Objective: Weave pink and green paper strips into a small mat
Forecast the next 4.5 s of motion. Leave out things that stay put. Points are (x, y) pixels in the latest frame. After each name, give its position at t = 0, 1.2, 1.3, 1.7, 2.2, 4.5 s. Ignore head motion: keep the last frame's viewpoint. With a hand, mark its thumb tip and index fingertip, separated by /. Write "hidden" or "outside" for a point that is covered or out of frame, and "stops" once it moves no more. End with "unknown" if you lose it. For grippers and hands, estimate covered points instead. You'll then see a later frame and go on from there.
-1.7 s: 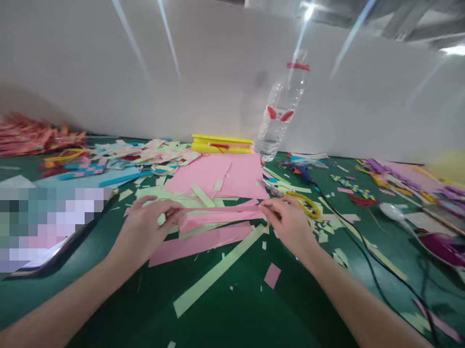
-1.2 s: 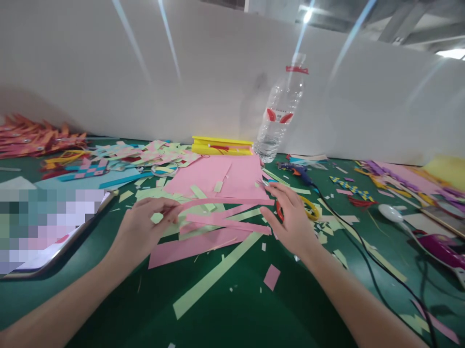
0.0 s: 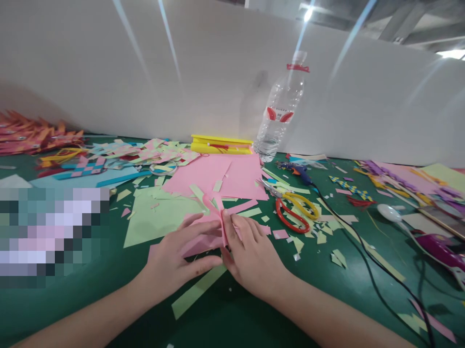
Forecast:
pink paper strip: (219, 217) (223, 224) (223, 226) (218, 224) (219, 227) (212, 218)
pink paper strip: (264, 230) (264, 230) hidden hidden hidden (142, 301)
left hand: (221, 256)/(226, 226) (205, 232)/(211, 234) (204, 234)/(215, 234) (208, 235)/(218, 230) (211, 235)/(212, 236) (200, 220)/(198, 224)
right hand: (227, 241)/(218, 211) (230, 240)/(242, 198) (229, 238)/(239, 198) (233, 231)/(231, 227) (231, 233)/(226, 228) outside

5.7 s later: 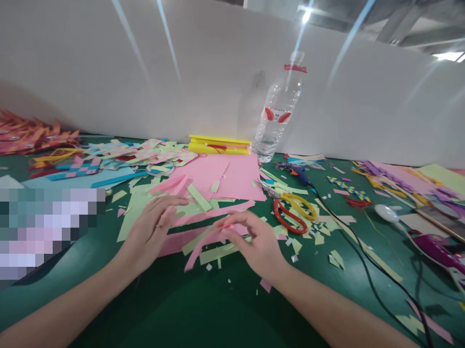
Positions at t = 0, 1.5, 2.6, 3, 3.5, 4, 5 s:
pink paper strip: (214, 235) (221, 229) (220, 230) (219, 231) (220, 230) (218, 225) (210, 220)
left hand: (175, 208)/(187, 205) (198, 231)/(201, 245) (206, 236)/(203, 227) (210, 246)/(207, 236) (203, 235)/(206, 235) (202, 231)/(199, 235) (194, 221)/(192, 230)
right hand: (223, 230)/(224, 228) (237, 210)/(230, 213) (228, 217)/(230, 213) (231, 215)/(231, 217) (232, 214)/(232, 216) (229, 219)/(231, 216) (227, 219)/(231, 219)

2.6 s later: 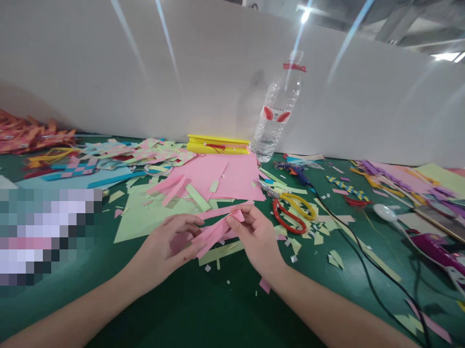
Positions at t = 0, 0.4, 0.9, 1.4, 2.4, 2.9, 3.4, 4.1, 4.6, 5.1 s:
pink paper strip: (219, 231) (218, 231) (219, 230) (217, 225) (209, 221) (209, 221) (208, 220) (210, 220) (213, 215) (233, 198)
left hand: (205, 236)/(202, 228) (208, 247)/(206, 237) (201, 236)/(205, 236) (201, 232)/(198, 236) (193, 222)/(190, 231) (193, 224)/(190, 229) (191, 220)/(188, 229) (192, 222)/(189, 229) (191, 222)/(191, 218) (201, 248)/(202, 235)
right hand: (227, 218)/(229, 214) (230, 215)/(230, 217) (230, 214)/(230, 217) (228, 220)/(229, 216) (226, 219)/(230, 219) (225, 219)/(229, 218) (224, 221)/(225, 215) (229, 218)/(229, 219) (233, 212)/(231, 215) (249, 202)/(245, 200)

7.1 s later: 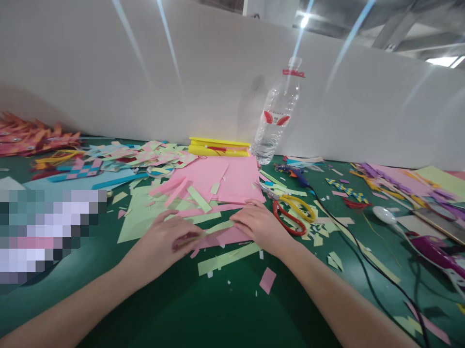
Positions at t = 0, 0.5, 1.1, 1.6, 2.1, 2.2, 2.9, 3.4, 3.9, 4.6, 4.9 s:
green paper strip: (217, 228) (215, 225) (213, 215) (215, 210) (209, 232) (209, 232) (212, 236) (211, 232) (211, 233) (212, 228) (211, 225)
left hand: (200, 240)/(201, 238) (192, 228)/(194, 229) (190, 226)/(188, 226) (199, 235)/(197, 238) (203, 229)/(212, 230) (207, 235)/(212, 232) (206, 237)/(206, 233) (205, 234)/(201, 231) (203, 233)/(202, 232) (197, 228)/(194, 231) (196, 225)/(193, 227)
right hand: (234, 222)/(230, 223) (235, 219)/(230, 216) (246, 205)/(247, 207) (231, 227)/(222, 227) (218, 244)/(208, 233) (218, 244)/(207, 233) (219, 235)/(219, 232) (221, 231)/(222, 231) (221, 233)/(222, 234) (222, 229)/(225, 226) (226, 225)/(228, 226)

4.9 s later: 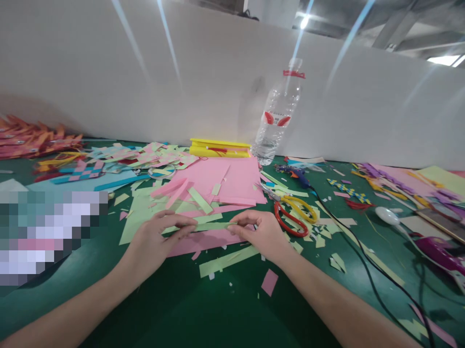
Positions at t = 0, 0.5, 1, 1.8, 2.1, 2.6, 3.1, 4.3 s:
green paper strip: (230, 260) (230, 260) (230, 260) (226, 261) (224, 260) (228, 256) (235, 251) (218, 227)
green paper strip: (213, 226) (213, 226) (222, 213) stops
left hand: (197, 226)/(195, 229) (199, 225)/(195, 228) (192, 222)/(192, 207) (209, 275)/(214, 264) (210, 270)/(213, 266) (209, 269)/(204, 266) (209, 271)/(215, 255) (200, 240)/(203, 234)
right hand: (227, 227)/(229, 227) (227, 225)/(229, 227) (241, 212)/(242, 209) (225, 267)/(225, 246) (226, 266)/(225, 259) (230, 236)/(231, 236) (256, 198)/(273, 172) (240, 218)/(232, 215)

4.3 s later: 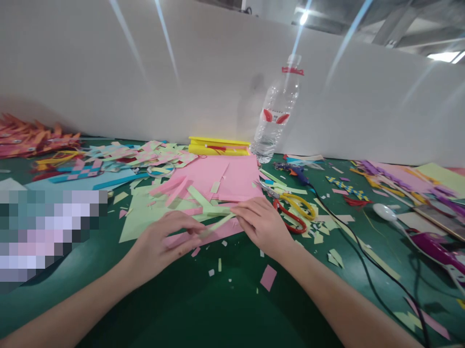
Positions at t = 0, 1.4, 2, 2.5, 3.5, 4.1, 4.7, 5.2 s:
green paper strip: (217, 224) (217, 241) (211, 231) (214, 227) (214, 222) (217, 215) (219, 213) (222, 213)
wide pink paper strip: (217, 233) (217, 233) (217, 233) (217, 233) (217, 233) (217, 233) (217, 233) (214, 244)
left hand: (200, 237)/(202, 231) (206, 240)/(195, 240) (202, 235)/(196, 241) (203, 233)/(196, 237) (197, 228)/(196, 231) (193, 222)/(195, 224) (198, 241)/(202, 228) (204, 251)/(205, 243)
right hand: (239, 215)/(231, 212) (228, 246)/(217, 244) (217, 259)/(216, 218) (227, 226)/(226, 224) (227, 220)/(231, 220) (239, 209)/(238, 212) (246, 208)/(237, 205) (239, 217)/(231, 212)

